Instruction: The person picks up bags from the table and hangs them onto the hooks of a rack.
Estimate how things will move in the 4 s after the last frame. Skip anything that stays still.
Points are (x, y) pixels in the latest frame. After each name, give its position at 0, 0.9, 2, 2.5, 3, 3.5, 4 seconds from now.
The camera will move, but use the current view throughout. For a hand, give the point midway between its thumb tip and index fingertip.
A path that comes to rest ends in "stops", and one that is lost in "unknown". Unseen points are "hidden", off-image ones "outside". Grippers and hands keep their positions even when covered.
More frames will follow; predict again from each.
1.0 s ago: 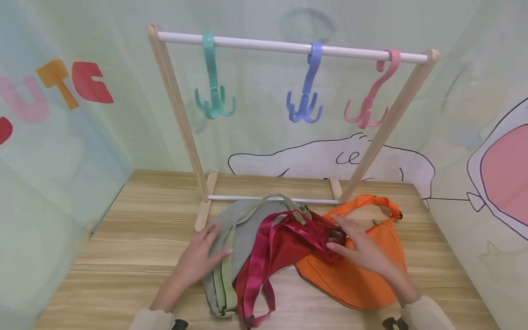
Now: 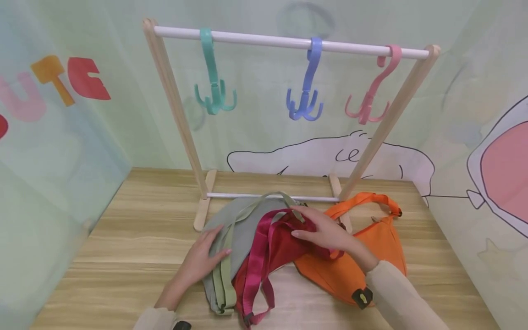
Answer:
right hand: (281, 219) (245, 212) (235, 215) (235, 221) (235, 223) unknown

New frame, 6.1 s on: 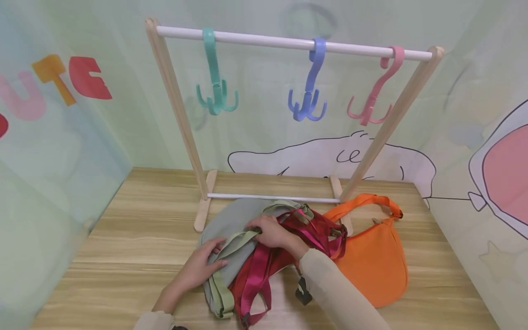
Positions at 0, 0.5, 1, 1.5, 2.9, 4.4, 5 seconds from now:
left hand: (219, 248) (217, 248) (216, 249) (215, 249) (217, 248) (218, 244) (219, 234)
right hand: (240, 232) (238, 232) (241, 231) (241, 232) (244, 235) (245, 229) (250, 218)

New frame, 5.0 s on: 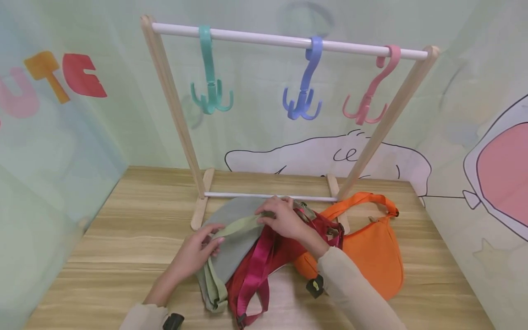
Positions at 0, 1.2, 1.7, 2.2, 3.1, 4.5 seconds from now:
grey waist bag with green strap: (229, 238) (229, 238) (228, 237) (226, 234) (228, 225) (222, 217)
left hand: (216, 233) (218, 216) (217, 211) (210, 204) (200, 175) (188, 154)
right hand: (247, 217) (253, 213) (253, 212) (255, 212) (249, 186) (246, 167)

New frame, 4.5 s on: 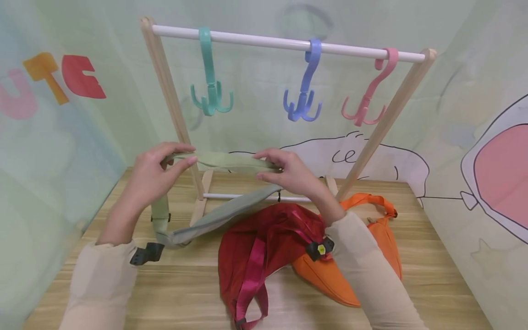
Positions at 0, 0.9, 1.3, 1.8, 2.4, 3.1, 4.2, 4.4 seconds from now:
left hand: (188, 155) (182, 151) (180, 151) (179, 151) (178, 150) (179, 149) (177, 143) (175, 142)
right hand: (245, 168) (248, 161) (251, 161) (251, 162) (254, 168) (250, 155) (254, 150) (254, 149)

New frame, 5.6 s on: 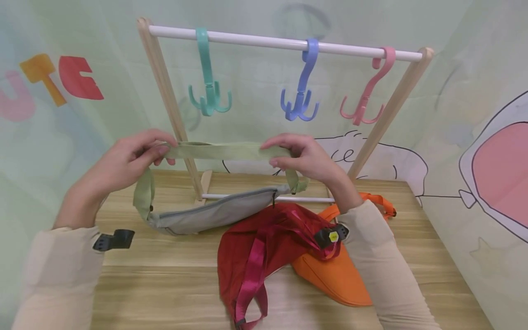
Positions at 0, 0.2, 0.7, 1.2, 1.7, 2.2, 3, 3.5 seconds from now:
left hand: (165, 150) (167, 151) (172, 152) (174, 149) (174, 146) (174, 142) (175, 130) (179, 120)
right hand: (257, 156) (258, 157) (258, 162) (257, 165) (255, 160) (252, 151) (248, 134) (248, 125)

